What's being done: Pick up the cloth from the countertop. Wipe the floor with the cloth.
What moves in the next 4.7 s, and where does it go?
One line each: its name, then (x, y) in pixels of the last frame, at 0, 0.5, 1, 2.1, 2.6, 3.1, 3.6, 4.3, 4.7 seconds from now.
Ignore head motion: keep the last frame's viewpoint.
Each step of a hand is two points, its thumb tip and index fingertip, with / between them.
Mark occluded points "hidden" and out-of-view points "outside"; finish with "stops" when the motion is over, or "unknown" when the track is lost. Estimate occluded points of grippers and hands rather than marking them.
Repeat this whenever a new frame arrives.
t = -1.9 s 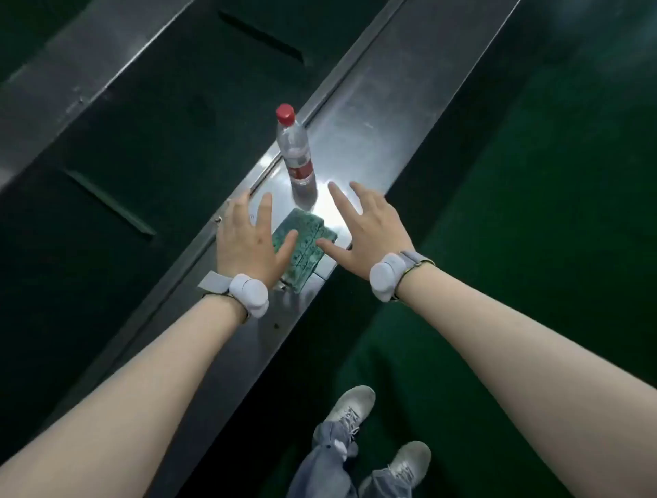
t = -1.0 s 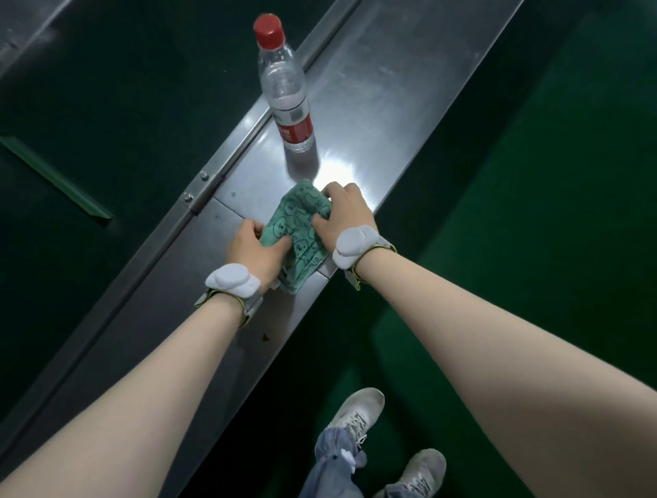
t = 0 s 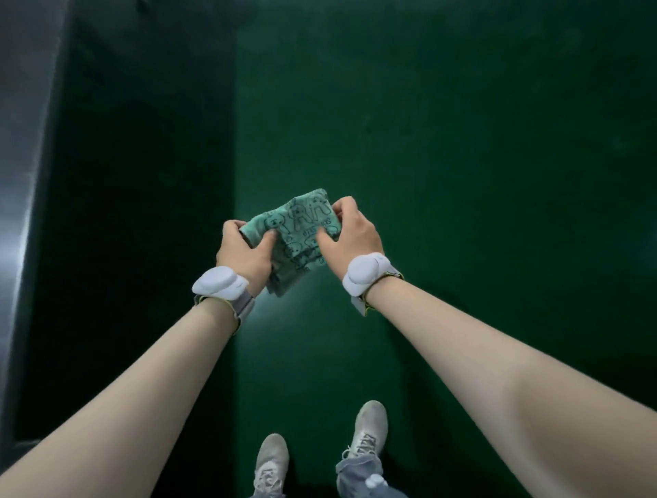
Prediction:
green patterned cloth: (294, 236) (365, 274) (360, 297) (377, 297) (370, 283) (370, 278) (372, 243) (364, 253) (355, 270)
left hand: (271, 227)/(253, 229) (354, 263)/(345, 257) (349, 288)/(343, 283) (368, 289)/(363, 287) (356, 276)/(352, 265) (359, 268)/(352, 270) (361, 234)/(355, 234) (348, 245)/(342, 247) (341, 262)/(334, 265)
right hand: (321, 227)/(333, 216) (386, 284)/(390, 252) (374, 295)/(376, 288) (386, 293)/(394, 291) (384, 282)/(389, 278) (383, 277)/(389, 274) (387, 239)/(390, 234) (379, 251)/(383, 248) (370, 263)/(376, 263)

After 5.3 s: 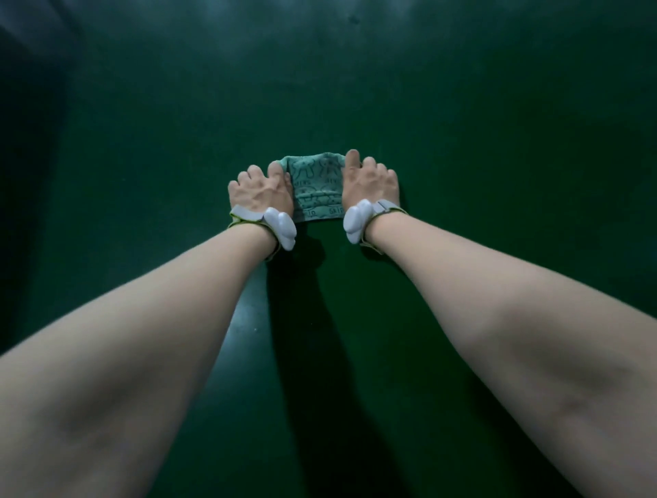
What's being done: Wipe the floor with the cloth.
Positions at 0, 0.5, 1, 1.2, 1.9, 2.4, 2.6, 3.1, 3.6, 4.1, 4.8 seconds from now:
green patterned cloth: (316, 188) (306, 316) (277, 292) (253, 224) (243, 309) (269, 296) (294, 250) (323, 274) (410, 313) (422, 195) (427, 288)
left hand: (280, 178)/(270, 180) (260, 309)/(249, 325) (233, 282)/(219, 296) (215, 213)/(200, 221) (198, 308)/(186, 327) (224, 289)/(209, 302) (255, 237)/(238, 246) (283, 269)/(268, 281) (370, 286)/(350, 298) (391, 181)/(378, 180) (388, 270)/(371, 282)
right hand: (358, 178)/(357, 162) (346, 293)/(355, 284) (311, 262)/(323, 263) (282, 194)/(293, 189) (280, 279)/(290, 275) (302, 268)/(316, 268) (324, 224)/(339, 222) (358, 247)/(371, 247) (453, 296)/(465, 300) (463, 183)/(466, 170) (471, 273)/(481, 276)

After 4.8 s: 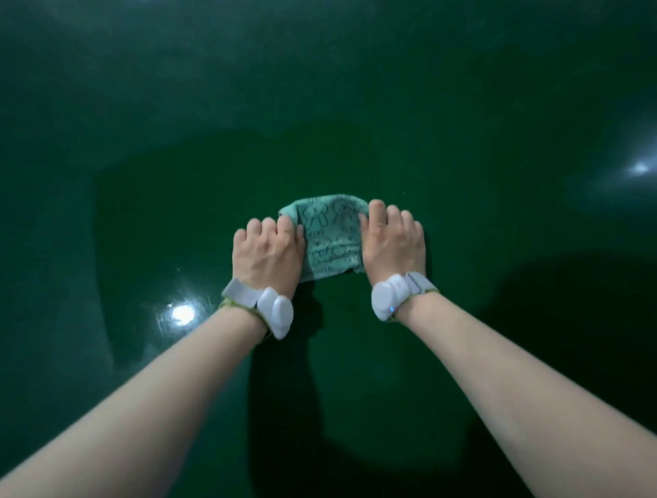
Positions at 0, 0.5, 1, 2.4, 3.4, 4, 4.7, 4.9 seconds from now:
green patterned cloth: (331, 236) (384, 291) (370, 163) (253, 185) (225, 141) (151, 318) (116, 234) (102, 197)
left hand: (291, 224)/(278, 240) (345, 265)/(327, 279) (339, 148)/(322, 153) (213, 177)/(203, 192) (188, 141)/(186, 149) (99, 325)/(89, 350) (66, 231)/(56, 248) (51, 190)/(45, 207)
right hand: (368, 214)/(381, 216) (425, 277)/(437, 276) (403, 138)/(414, 131) (279, 157)/(292, 158) (261, 129)/(259, 113) (186, 282)/(197, 277) (152, 206)/(150, 199) (141, 172)/(134, 161)

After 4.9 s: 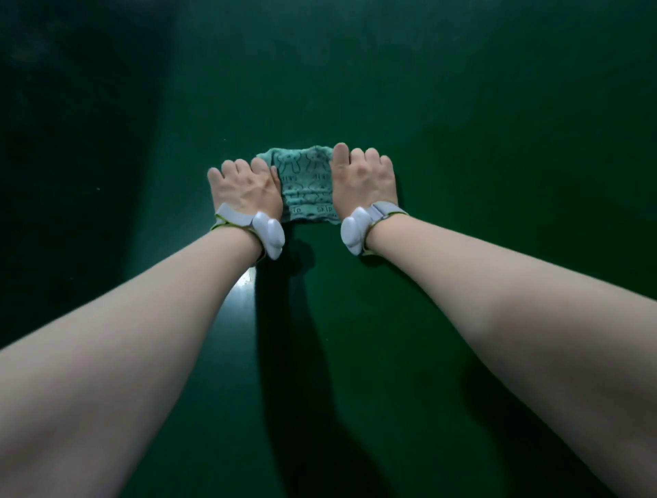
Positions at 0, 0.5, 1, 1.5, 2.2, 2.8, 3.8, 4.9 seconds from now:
green patterned cloth: (306, 185) (294, 137) (288, 225) (326, 351) (406, 221) (407, 205) (489, 342) (501, 180)
left hand: (268, 166)/(253, 179) (255, 136)/(250, 142) (249, 214)/(237, 226) (280, 348)/(268, 367) (369, 204)/(353, 217) (373, 193)/(360, 204) (463, 303)/(429, 322) (475, 186)/(463, 185)
right hand: (353, 172)/(346, 159) (333, 127)/(330, 112) (334, 214)/(327, 197) (366, 327)/(374, 327) (449, 205)/(454, 197) (461, 203)/(454, 185) (538, 319)/(551, 330) (541, 140)/(552, 144)

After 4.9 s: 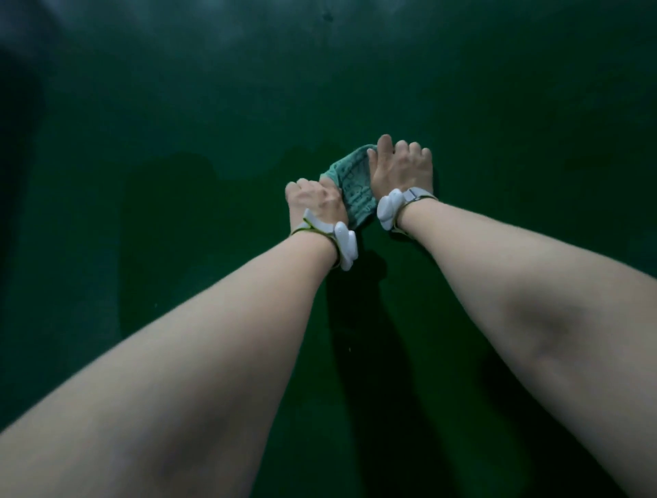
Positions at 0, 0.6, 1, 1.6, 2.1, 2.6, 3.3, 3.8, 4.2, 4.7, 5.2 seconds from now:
green patterned cloth: (353, 187) (396, 324) (454, 397) (487, 313) (482, 261) (471, 322) (453, 387) (439, 278) (340, 325) (208, 389) (312, 386)
left hand: (328, 196)/(322, 196) (364, 319)/(351, 332) (409, 365)/(391, 383) (455, 269)/(434, 284) (451, 233)/(427, 247) (435, 282)/(414, 299) (421, 342)/(396, 358) (412, 243)/(385, 253) (304, 296)/(281, 314) (161, 377)/(143, 407) (274, 354)/(255, 375)
right hand: (375, 149)/(390, 150) (425, 286)/(440, 294) (498, 374)/(513, 384) (535, 294)/(543, 307) (530, 239)/(539, 248) (521, 304)/(527, 319) (507, 364)/(514, 382) (482, 256)/(494, 257) (378, 293)/(392, 298) (234, 337)/(255, 338) (345, 354)/(360, 358)

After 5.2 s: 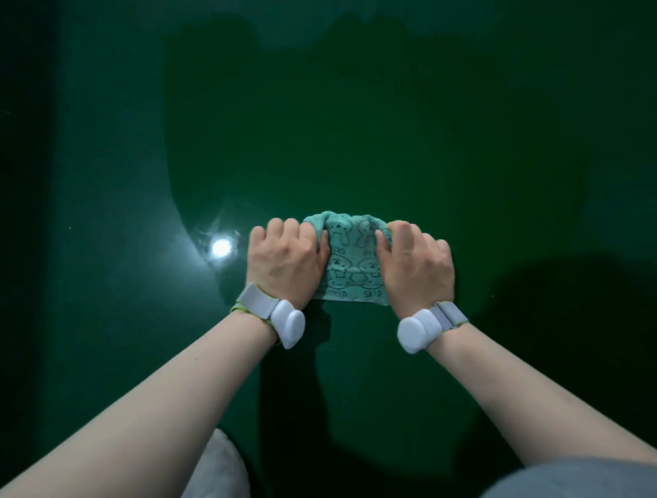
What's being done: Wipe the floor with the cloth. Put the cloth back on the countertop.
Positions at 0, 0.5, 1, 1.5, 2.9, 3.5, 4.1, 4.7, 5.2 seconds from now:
green patterned cloth: (352, 259) (459, 296) (281, 252) (160, 300) (148, 71) (165, 216) (171, 237) hidden hidden
left hand: (318, 227)/(299, 245) (434, 257)/(410, 274) (244, 232)/(227, 254) (114, 284)/(102, 311) (112, 59)/(109, 84) (120, 211)/(117, 236) (125, 225)/(116, 239) unknown
right hand: (387, 230)/(400, 238) (493, 274)/(504, 277) (308, 214)/(326, 217) (179, 259)/(192, 258) (170, 40)/(172, 27) (182, 182)/(194, 178) (177, 197)/(194, 193) unknown

